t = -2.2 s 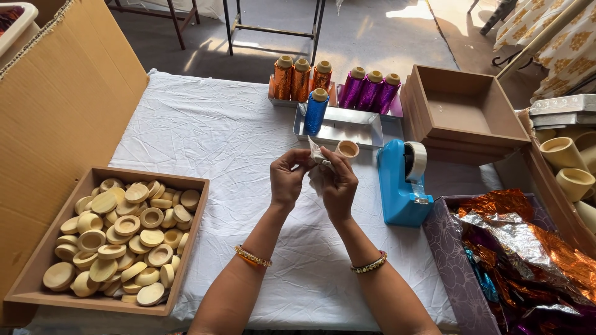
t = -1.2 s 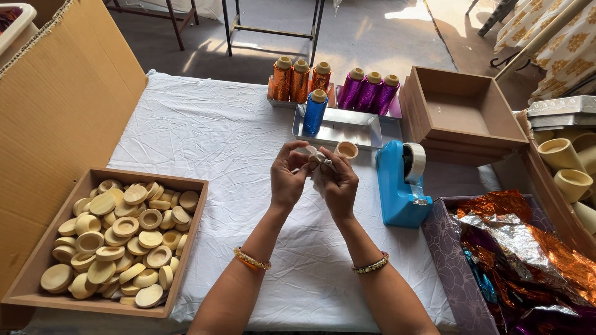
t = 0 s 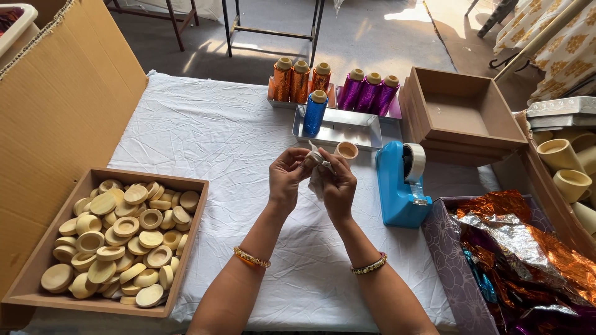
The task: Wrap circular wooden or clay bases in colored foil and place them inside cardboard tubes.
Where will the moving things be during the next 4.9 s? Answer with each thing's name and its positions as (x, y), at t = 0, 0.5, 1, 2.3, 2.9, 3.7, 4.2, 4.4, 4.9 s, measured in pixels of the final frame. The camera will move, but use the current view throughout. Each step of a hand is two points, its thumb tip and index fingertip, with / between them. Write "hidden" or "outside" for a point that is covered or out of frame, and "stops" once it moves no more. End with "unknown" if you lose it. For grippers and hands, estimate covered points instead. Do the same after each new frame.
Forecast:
white wiping cloth: (319, 169) (307, 155) (316, 171) (306, 168) (335, 163) (301, 193) (302, 195) (303, 193) (303, 188)
small wooden ring cap: (310, 161) hidden hidden hidden hidden (294, 176) stops
left hand: (311, 160)/(311, 153) (306, 157)/(308, 152) (307, 166)/(311, 158) (296, 159)/(311, 151) (294, 156)/(306, 146) (236, 185)/(228, 164) (158, 205)/(167, 201) (154, 206)/(154, 206) (257, 145)/(252, 140)
right hand: (320, 167)/(320, 151) (314, 168)/(308, 153) (314, 172)/(315, 163) (304, 179)/(305, 167) (340, 161)/(329, 156) (302, 195)/(299, 183) (302, 197)/(297, 184) (303, 196)/(297, 183) (304, 191)/(301, 178)

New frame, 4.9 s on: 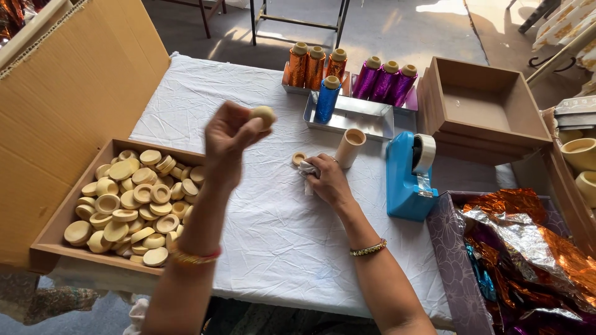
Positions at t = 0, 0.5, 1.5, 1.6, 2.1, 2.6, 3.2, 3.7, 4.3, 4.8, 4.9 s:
white wiping cloth: (306, 171) (311, 166) (312, 162) (314, 162) (316, 162) (318, 162) (318, 160) (316, 162) (317, 161) (321, 158) (333, 150)
small domed wooden cap: (264, 116) (292, 133) hidden hidden hidden (310, 148) (310, 145) hidden hidden (308, 140) (302, 142)
left hand: (258, 122)/(253, 117) (286, 126)/(293, 123) (299, 142)/(314, 136) (302, 142)/(316, 137) (308, 141)/(321, 140) (304, 137)/(313, 123) (305, 143)/(320, 142) (305, 144)/(308, 114) (306, 147)/(301, 112) (300, 134)/(309, 122) (295, 132)/(303, 121)
right hand: (307, 174)/(305, 161) (307, 172)/(306, 160) (306, 167)/(306, 153) (307, 166)/(307, 153) (308, 167)/(308, 153) (314, 163)/(314, 155) (313, 162)/(312, 155) (313, 164)/(311, 159) (314, 163)/(311, 159) (317, 159)/(314, 152) (324, 153)/(324, 143)

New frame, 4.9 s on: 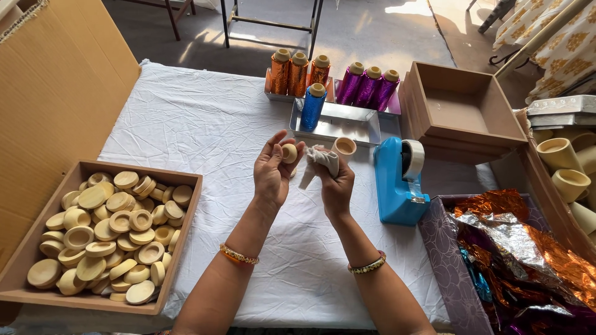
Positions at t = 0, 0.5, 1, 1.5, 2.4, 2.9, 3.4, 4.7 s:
small domed wooden cap: (289, 154) (306, 158) (309, 159) (312, 153) (311, 154) (311, 155) (303, 166) hidden
left hand: (281, 144)/(288, 132) (310, 160)/(312, 148) (314, 163)/(316, 151) (311, 159)/(313, 149) (308, 161)/(310, 154) (311, 159)/(312, 152) (285, 151)/(309, 145) (293, 150)/(311, 142)
right hand: (312, 164)/(311, 154) (311, 166)/(317, 149) (319, 161)/(319, 148) (316, 163)/(316, 150) (313, 166)/(312, 154) (316, 164)/(316, 151) (325, 162)/(332, 145) (313, 163)/(317, 154)

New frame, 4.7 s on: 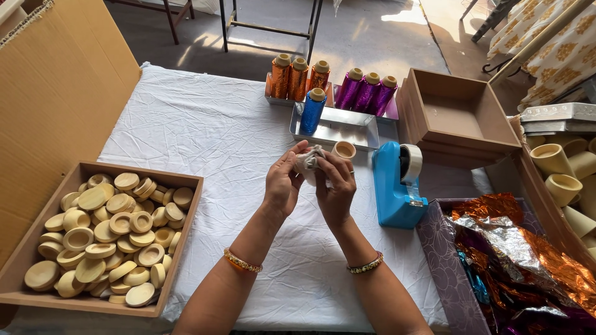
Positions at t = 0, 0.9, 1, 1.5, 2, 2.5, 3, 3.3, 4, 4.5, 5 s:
white wiping cloth: (310, 162) (302, 164) (301, 164) (297, 168) (289, 173) (297, 184) (287, 173) (290, 175) (291, 184) (293, 199) (306, 199)
small domed wooden cap: hidden (294, 167) hidden hidden hidden hidden hidden (288, 166) (278, 169) (274, 168) (270, 167)
left hand: (292, 153)/(309, 146) (278, 152)/(308, 148) (286, 157)/(313, 152) (286, 157)/(311, 151) (280, 153)/(306, 155) (286, 161)/(305, 146) (283, 156)/(312, 155) (281, 150)/(298, 151) (269, 150)/(276, 139) (272, 167)/(269, 138) (272, 165)/(276, 158)
right hand: (312, 167)/(316, 157) (300, 174)/(301, 164) (303, 172)/(304, 161) (303, 173)/(303, 162) (293, 181)/(293, 171) (300, 176)/(295, 177) (294, 181)/(289, 170) (294, 185)/(283, 183) (289, 183)/(288, 175) (284, 200)/(292, 196) (310, 168)/(310, 166)

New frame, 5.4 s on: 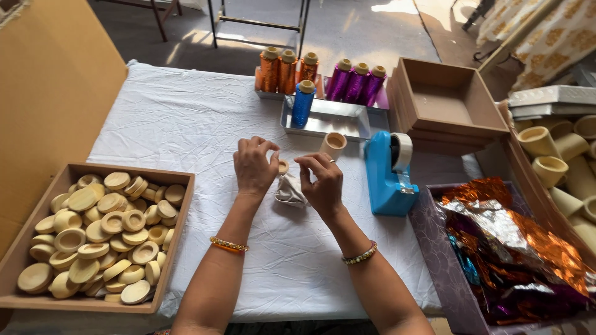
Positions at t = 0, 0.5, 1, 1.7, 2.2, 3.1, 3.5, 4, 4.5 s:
crumpled blue foil piece: (462, 260) (462, 260) (469, 245) (383, 200) (338, 164) (325, 174) (320, 178) (477, 210) (486, 274)
left hand: (278, 155)/(276, 153) (288, 150)/(291, 151) (306, 161)/(314, 160) (358, 202)/(364, 200) (327, 178)/(330, 169) (312, 162)/(303, 156) (309, 156)/(311, 156) (314, 158)/(317, 155) (416, 241)/(424, 238)
right hand: (302, 162)/(298, 159) (371, 219)/(363, 217) (488, 264)/(493, 257) (411, 210)/(412, 209) (344, 163)/(350, 151) (340, 175)/(349, 155) (331, 176)/(335, 172) (499, 226)/(500, 223) (505, 307)/(491, 287)

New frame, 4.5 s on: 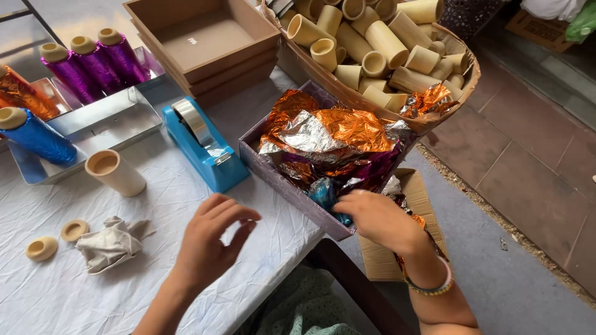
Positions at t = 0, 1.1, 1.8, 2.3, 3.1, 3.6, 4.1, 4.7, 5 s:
crumpled blue foil piece: (328, 197) hidden hidden hidden (294, 173) (294, 173) hidden hidden hidden
bunch of orange, silver and purple foil sheets: (331, 132) (324, 102) (314, 123) (303, 137) (304, 127) (304, 127) (304, 127) hidden hidden
left hand: (251, 223)/(254, 216) (304, 135)/(315, 109) (315, 189)/(330, 160) (309, 187)/(320, 165) (265, 216)/(279, 175) unknown
right hand: (355, 211)/(339, 203) (380, 158)/(383, 147) (341, 178)/(346, 177) (348, 172)/(348, 155) (412, 155)/(404, 152) (336, 257)/(321, 258) (246, 272)/(226, 281) (166, 280)/(149, 295) (178, 259)/(161, 269)

